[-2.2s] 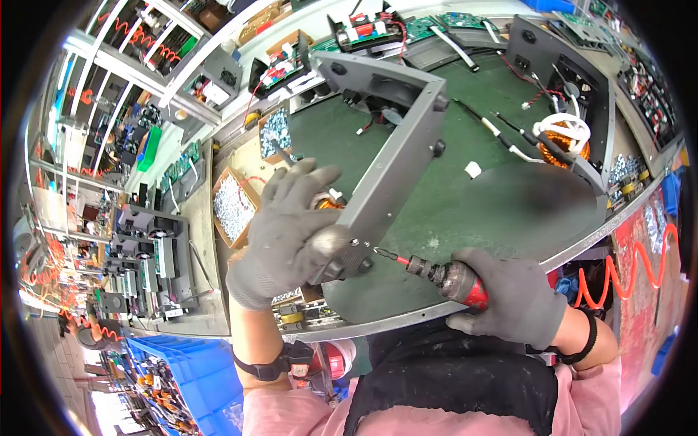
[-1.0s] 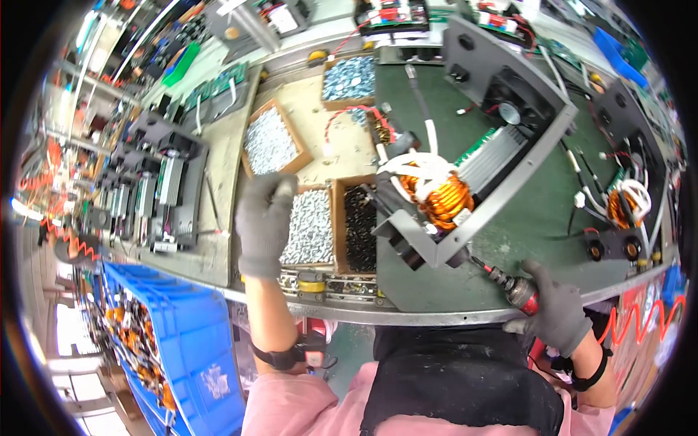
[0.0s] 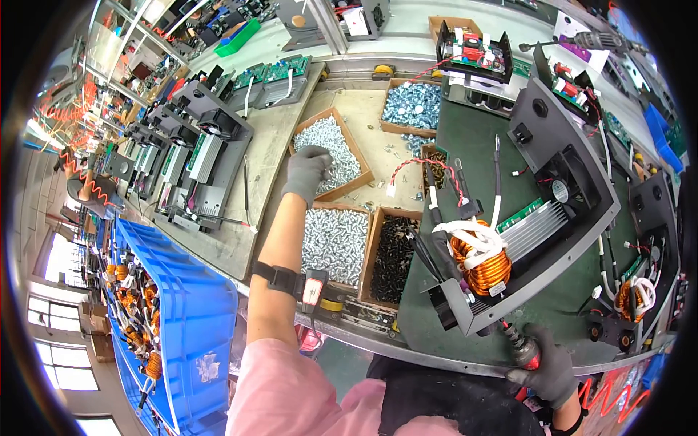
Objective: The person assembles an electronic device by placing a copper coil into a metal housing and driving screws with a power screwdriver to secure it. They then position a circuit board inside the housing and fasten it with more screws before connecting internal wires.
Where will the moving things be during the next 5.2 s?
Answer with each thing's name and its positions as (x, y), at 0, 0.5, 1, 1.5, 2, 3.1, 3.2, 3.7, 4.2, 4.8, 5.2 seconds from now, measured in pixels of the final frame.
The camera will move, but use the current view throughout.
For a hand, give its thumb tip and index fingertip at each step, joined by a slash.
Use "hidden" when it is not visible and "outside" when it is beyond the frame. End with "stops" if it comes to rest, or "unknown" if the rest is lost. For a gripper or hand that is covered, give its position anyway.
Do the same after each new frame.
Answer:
red and black power screwdriver: (525, 350) (526, 352) (485, 387) (502, 394) (546, 378) (626, 300) (627, 306) (611, 317) (598, 308) (594, 307) (592, 305)
circuit board module with red capacitors: (474, 52) (474, 52) (474, 52) (474, 52) (474, 52) (465, 24) (470, 1) (486, 174) (483, 188) (477, 182) (468, 178)
left hand: (330, 160)/(331, 157) (316, 157)/(327, 150) (445, 340)/(450, 335) (476, 344)/(481, 343) (522, 361)/(523, 359) (422, 41)/(424, 40) (431, 15)/(431, 15) (463, 132)/(473, 126) (468, 159)/(480, 151) (471, 159)/(476, 148) (457, 162)/(467, 142)
right hand: (504, 380)/(533, 330) (508, 384)/(534, 334) (470, 412)/(491, 368) (486, 416)/(510, 376) (530, 405)/(551, 361) (623, 324)/(630, 276) (620, 331)/(630, 280) (596, 351)/(618, 293) (586, 343)/(606, 289) stops

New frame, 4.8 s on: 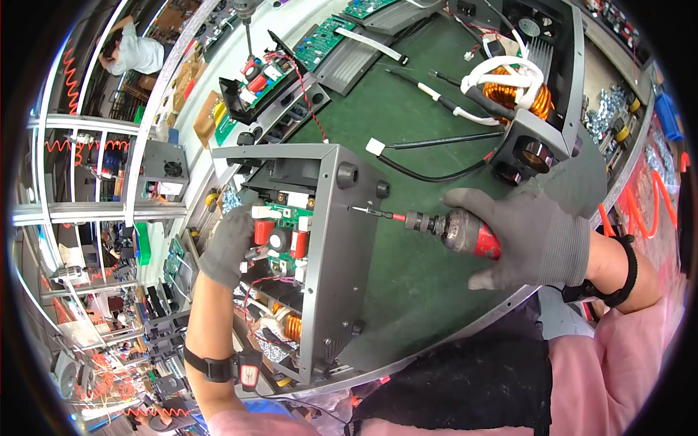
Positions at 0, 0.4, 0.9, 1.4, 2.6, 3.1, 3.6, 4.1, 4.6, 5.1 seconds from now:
red and black power screwdriver: (462, 231) (456, 232) (443, 225) (481, 266) (469, 324) (477, 318) (438, 315) (432, 322) (416, 321) (498, 274)
circuit board module with red capacitors: (281, 239) (280, 238) (287, 232) (271, 249) (271, 249) (271, 249) (291, 212) (301, 201) (255, 253) (255, 253)
left hand: (262, 232)/(258, 220) (263, 239)/(255, 219) (266, 228)/(268, 213) (190, 333)/(209, 298) (372, 295)/(384, 269) (410, 309)/(424, 290) (231, 260)/(227, 237) (238, 254)/(234, 239) (213, 359)/(226, 343) (418, 279)/(429, 258)
right hand: (483, 279)/(458, 198) (481, 276)/(457, 199) (466, 253)/(445, 180) (484, 308)/(483, 217) (471, 359)/(466, 301) (477, 354)/(472, 291) (454, 359)/(435, 292) (439, 365)/(433, 296) (431, 349)/(415, 299) (492, 313)/(496, 239)

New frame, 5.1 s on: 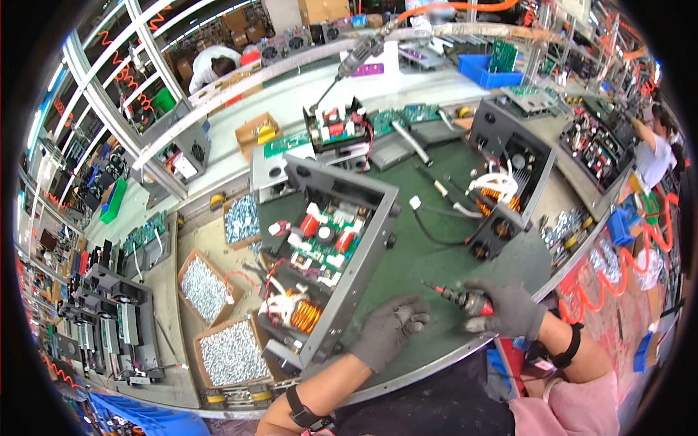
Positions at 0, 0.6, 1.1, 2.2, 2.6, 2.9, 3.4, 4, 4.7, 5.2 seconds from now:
red and black power screwdriver: (472, 303) (474, 303) (508, 285) (568, 253) (574, 248) (579, 212) (560, 184) (562, 185) (574, 205) (554, 212)
circuit board module with red capacitors: (337, 126) (337, 126) (337, 126) (337, 126) (337, 126) (337, 126) (337, 126) (320, 120) (454, 170) (465, 170)
green work pallet: (420, 256) (412, 248) (410, 234) (487, 260) stops
left hand: (410, 307)/(417, 297) (414, 287)/(421, 285) (458, 266)/(457, 268) (555, 236)/(541, 252) (563, 222)/(550, 233) (563, 169)/(543, 174) (426, 163)/(411, 173) (330, 163)/(315, 149) (431, 155)/(431, 154) (452, 161)/(454, 163)
right hand: (467, 330)/(472, 281) (472, 321)/(470, 289) (514, 301)/(496, 277) (577, 270)/(557, 246) (583, 265)/(563, 239) (585, 234)/(569, 203) (566, 200)/(550, 179) (569, 196)/(552, 179) (579, 218)/(567, 199) (565, 233)/(550, 206)

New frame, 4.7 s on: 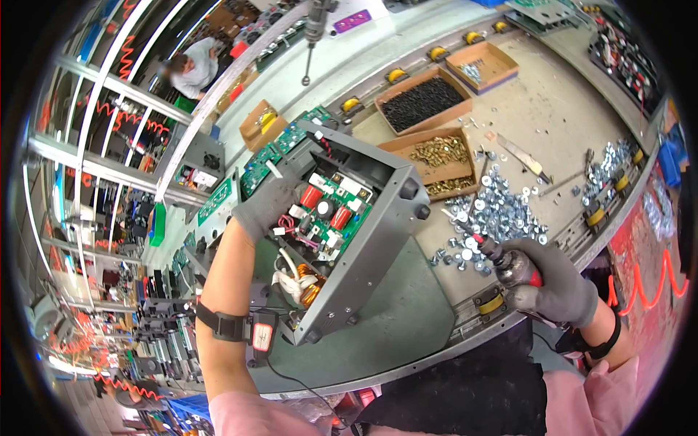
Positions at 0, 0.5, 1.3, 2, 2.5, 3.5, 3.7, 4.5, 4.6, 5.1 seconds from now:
red and black power screwdriver: (515, 268) (478, 266) (476, 261) (467, 252) (433, 278) (409, 296) (417, 302) (430, 320) (432, 318) (422, 318)
circuit board module with red capacitors: (326, 208) (330, 212) (332, 212) (340, 208) (326, 220) (326, 220) (330, 213) (342, 197) stops
left hand: (292, 202)/(303, 192) (311, 205)/(325, 200) (296, 210)/(319, 198) (312, 208)/(327, 197) (278, 212)/(292, 187) (275, 229)/(301, 211) (291, 234)/(319, 203) (288, 224)/(287, 219) (284, 215)/(286, 213) (287, 213)/(284, 211)
right hand: (507, 303)/(506, 250) (479, 314)/(479, 250) (478, 307)/(482, 242) (476, 284)/(474, 230) (424, 318)/(433, 241) (397, 335)/(402, 266) (405, 341)/(406, 272) (430, 363)/(432, 307) (432, 357)/(435, 304) (421, 348)/(425, 300)

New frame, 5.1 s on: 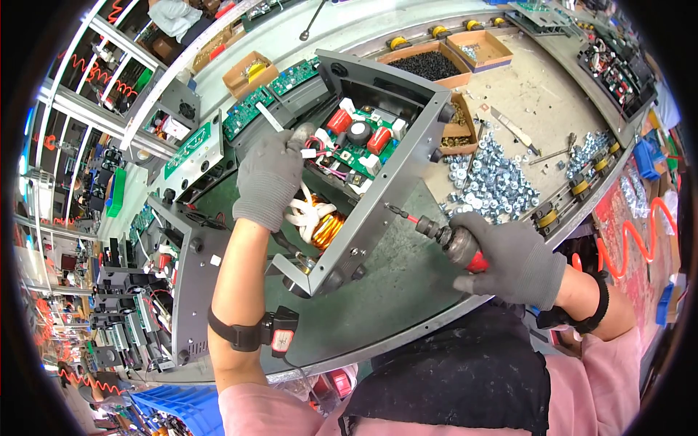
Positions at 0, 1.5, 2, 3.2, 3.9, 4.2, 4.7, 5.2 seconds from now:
grey metal housing with copper coil: (185, 278) (185, 278) (185, 278) (341, 188) (366, 190) (391, 204) (380, 221) (360, 276)
grey metal housing with copper coil: (365, 177) (365, 177) (365, 177) (506, 78) (566, 127) (573, 126) (595, 193) (565, 158)
circuit board module with red capacitors: (359, 132) (526, 57) (526, 57) (526, 57) hidden hidden hidden hidden
left hand: (301, 132)/(289, 137) (330, 379)/(369, 345) (212, 255)/(210, 245) (267, 280)/(249, 254) (257, 265)/(250, 244) (252, 228)/(215, 191) (282, 183)/(284, 178) (172, 162)/(197, 168)
right hand: (462, 280)/(462, 227) (552, 159)/(562, 158) (570, 126)/(572, 111) (542, 46)/(540, 46) (653, 100)/(641, 89) (611, 82)/(613, 93) (646, 205)/(645, 196) (625, 178)/(628, 170)

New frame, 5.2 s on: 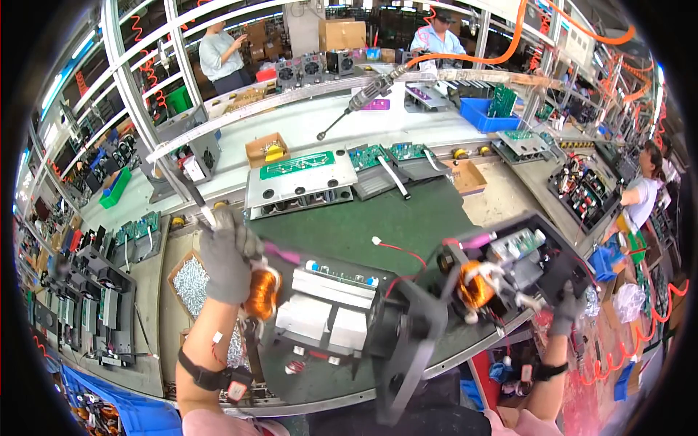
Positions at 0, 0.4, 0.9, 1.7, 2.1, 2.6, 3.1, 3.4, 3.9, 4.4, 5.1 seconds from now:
grey metal housing with copper coil: (338, 322) (284, 308) (281, 305) (329, 290) (335, 279) (335, 283) (339, 284) (335, 288) (344, 284) (344, 288) (358, 268)
grey metal housing with copper coil: (510, 272) (471, 217) stops
left hand: (220, 207)/(234, 220) (213, 272)/(222, 275) (233, 300)/(231, 284) (271, 278)/(272, 247) (271, 285)/(274, 245) (273, 273)/(272, 238) (276, 275)/(271, 249) (275, 272)/(278, 251) (289, 269)/(287, 261) (290, 282)/(287, 272) (300, 171)/(311, 161)
right hand: (567, 281)/(572, 275) (510, 282)/(542, 271) (343, 391)/(323, 372) (320, 271)/(316, 261) (293, 254)/(297, 252) (294, 256)/(292, 249) (292, 260)/(290, 249) (300, 289)/(286, 276) (315, 290)/(318, 260) (300, 208)/(307, 202) (505, 224)/(507, 203)

